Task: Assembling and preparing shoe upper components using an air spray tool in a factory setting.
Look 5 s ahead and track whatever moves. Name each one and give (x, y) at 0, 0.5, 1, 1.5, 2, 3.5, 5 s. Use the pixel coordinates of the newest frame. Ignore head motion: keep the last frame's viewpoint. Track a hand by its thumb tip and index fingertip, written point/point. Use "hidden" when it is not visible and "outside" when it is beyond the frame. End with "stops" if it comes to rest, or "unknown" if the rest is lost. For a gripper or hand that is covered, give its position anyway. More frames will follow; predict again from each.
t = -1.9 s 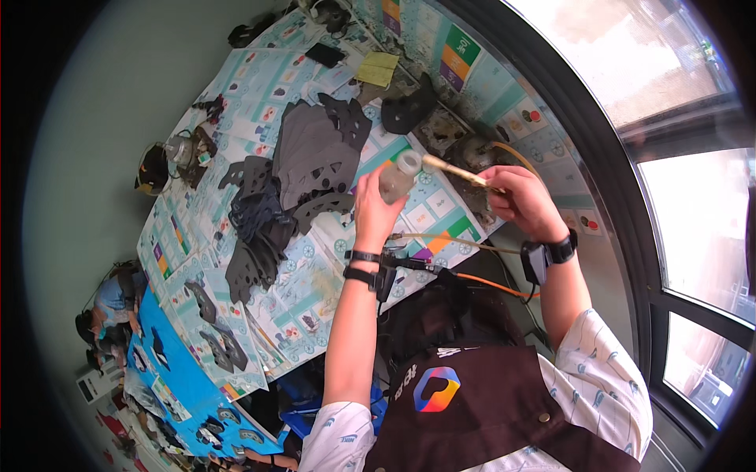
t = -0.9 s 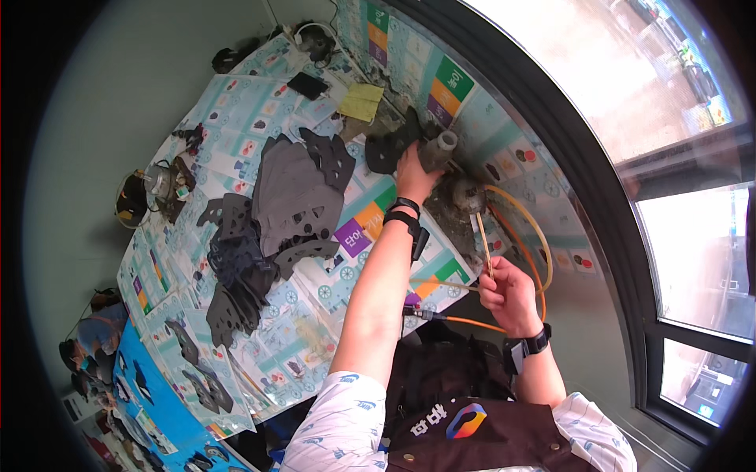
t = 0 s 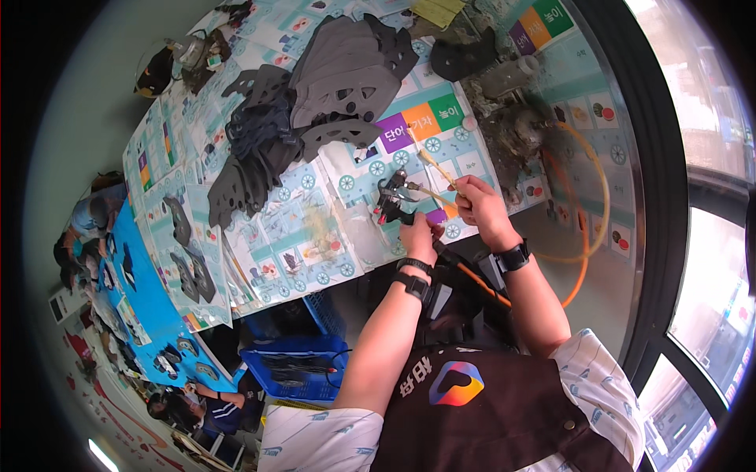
yellowish toothbrush: (442, 172) (409, 184) (409, 168) (425, 179) (423, 168) (419, 173) (411, 167)
black air spray gun: (396, 203) (390, 198) (399, 187) (392, 188) (399, 187) (399, 188) (392, 190)
left hand: (422, 207)/(426, 219) (413, 220)/(406, 233) (417, 217)/(409, 232) (411, 215)/(404, 229) (417, 213)/(410, 226) (418, 211)/(410, 220) (415, 212)/(408, 219)
right hand: (460, 183)/(453, 189) (430, 190)/(430, 199) (421, 172)/(425, 180) (439, 181)/(439, 190) (440, 174)/(438, 186) (440, 180)/(439, 189) (433, 177)/(427, 190)

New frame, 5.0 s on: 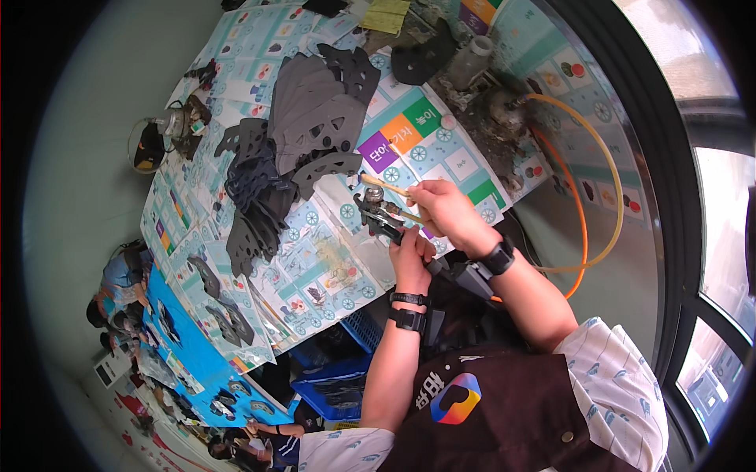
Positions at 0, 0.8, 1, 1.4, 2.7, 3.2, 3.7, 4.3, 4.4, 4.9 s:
yellowish toothbrush: (390, 188) (381, 194) (407, 208) (407, 198) (443, 146) (429, 101) (403, 57) hidden hidden hidden
black air spray gun: (378, 215) (372, 219) (364, 223) (375, 218) (372, 214) (386, 217) (377, 205) stops
left hand: (412, 226)/(407, 234) (410, 228)/(405, 238) (404, 229)/(401, 239) (412, 227)/(407, 240) (407, 218)/(406, 233) (421, 223)/(423, 228) (376, 253)/(383, 248) (392, 188)/(386, 178) (401, 158)/(393, 147) (429, 87)/(419, 73)
right hand: (413, 192)/(411, 206) (408, 194)/(411, 202) (421, 205)/(426, 211) (421, 197)/(427, 202) (456, 160)/(455, 167) (438, 118)/(441, 118) (410, 72)/(413, 72) (435, 138)/(450, 123) (440, 142)/(453, 121) (441, 130)/(451, 114)

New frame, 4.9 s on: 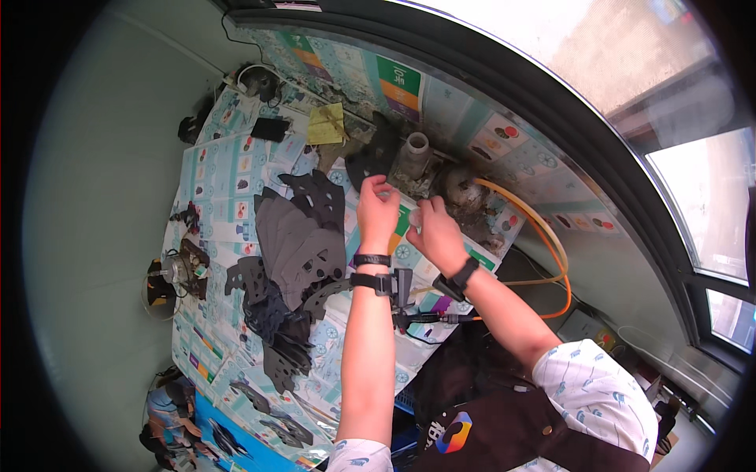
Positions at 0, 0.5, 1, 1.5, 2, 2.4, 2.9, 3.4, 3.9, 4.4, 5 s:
translucent plastic bottle: (411, 159) (422, 150) (421, 150) (419, 153) (428, 150) (422, 159) (402, 163) (322, 136) (337, 117) stops
small white bottle cap: (416, 217) (430, 138) (425, 140) hidden hidden hidden (402, 141) (367, 132) (332, 124) (299, 118) (299, 118)
left hand: (398, 189)/(385, 177) (431, 160)/(410, 140) (431, 161)/(415, 144) (433, 162)/(415, 146) (435, 162)/(418, 145) (431, 162)/(414, 147) (419, 170)/(392, 156) (391, 342)/(389, 333) (386, 357)/(385, 348) (388, 372)/(384, 362) (381, 456)/(376, 451)
right hand: (421, 225)/(425, 208) (434, 143)/(432, 130) (435, 144)/(427, 134) (435, 148)/(438, 140) (422, 133)/(448, 136) (423, 141)/(440, 140) (407, 139)/(427, 135) (311, 123)/(320, 109) (323, 106)/(334, 89) (316, 110)/(329, 96) (443, 371)/(444, 367)

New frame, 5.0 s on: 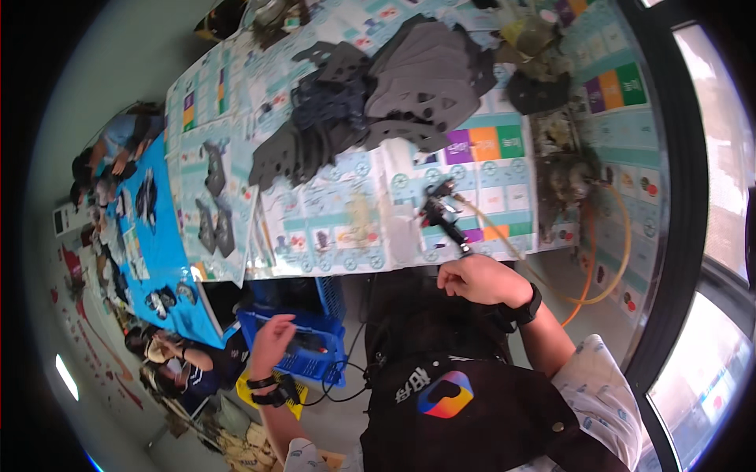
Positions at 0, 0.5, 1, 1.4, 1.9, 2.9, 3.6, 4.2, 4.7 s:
left hand: (293, 328)/(291, 319) (342, 307)/(341, 299) (353, 311)/(351, 307) (347, 315)/(346, 310) (354, 293)/(353, 282) (358, 262)/(348, 262) (329, 257)/(322, 253) (267, 142)/(261, 138) (346, 265)/(350, 261)
right hand: (446, 287)/(447, 285) (420, 290)/(428, 291) (377, 296)/(376, 287) (404, 288)/(404, 279) (393, 259)/(393, 247) (425, 228)/(433, 219) (433, 271)/(433, 262) (441, 299)/(441, 290) (447, 243)/(450, 227)

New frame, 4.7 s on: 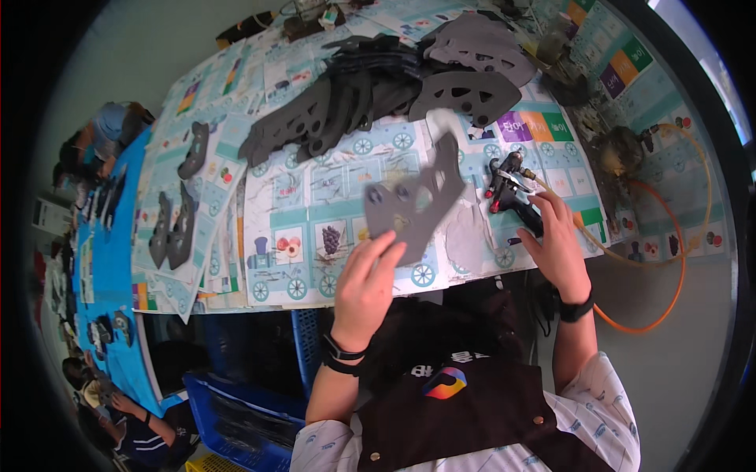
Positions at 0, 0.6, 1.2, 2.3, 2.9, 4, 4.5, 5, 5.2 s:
black air spray gun: (510, 190) (522, 182) (470, 216) (435, 243) (442, 236) (464, 207) (470, 192) (461, 181) (457, 185)
gray shoe upper panel with cutouts: (416, 203) (415, 221) stops
left hand: (379, 260)/(393, 245) (398, 284)/(406, 276) stops
right hand: (527, 232)/(535, 199) (536, 206)/(533, 171) (507, 248)/(476, 235) (460, 276)/(449, 264) (464, 268)/(454, 254) (482, 241)/(470, 220) (486, 224)/(474, 208) (474, 208)/(467, 199) (472, 212)/(467, 205)

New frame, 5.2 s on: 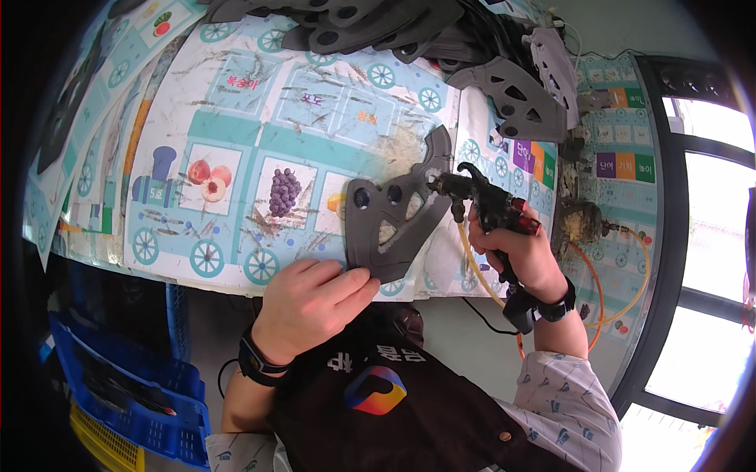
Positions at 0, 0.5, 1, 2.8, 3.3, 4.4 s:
black air spray gun: (488, 202) (486, 220) (476, 214) (506, 257) (459, 237) (539, 212)
gray shoe upper panel with cutouts: (398, 211) (398, 210) (395, 212) (404, 211) (395, 211) (418, 219)
left hand: (354, 292)/(368, 284) (358, 290)/(367, 283) (354, 293)/(369, 284) (360, 287)/(372, 281) (358, 287)/(368, 282) (395, 275)/(386, 255)
right hand: (483, 236)/(475, 222) (483, 259)/(473, 235) (472, 254)/(463, 229) (503, 302)/(484, 254) (460, 281)/(445, 256) (530, 231)/(541, 208)

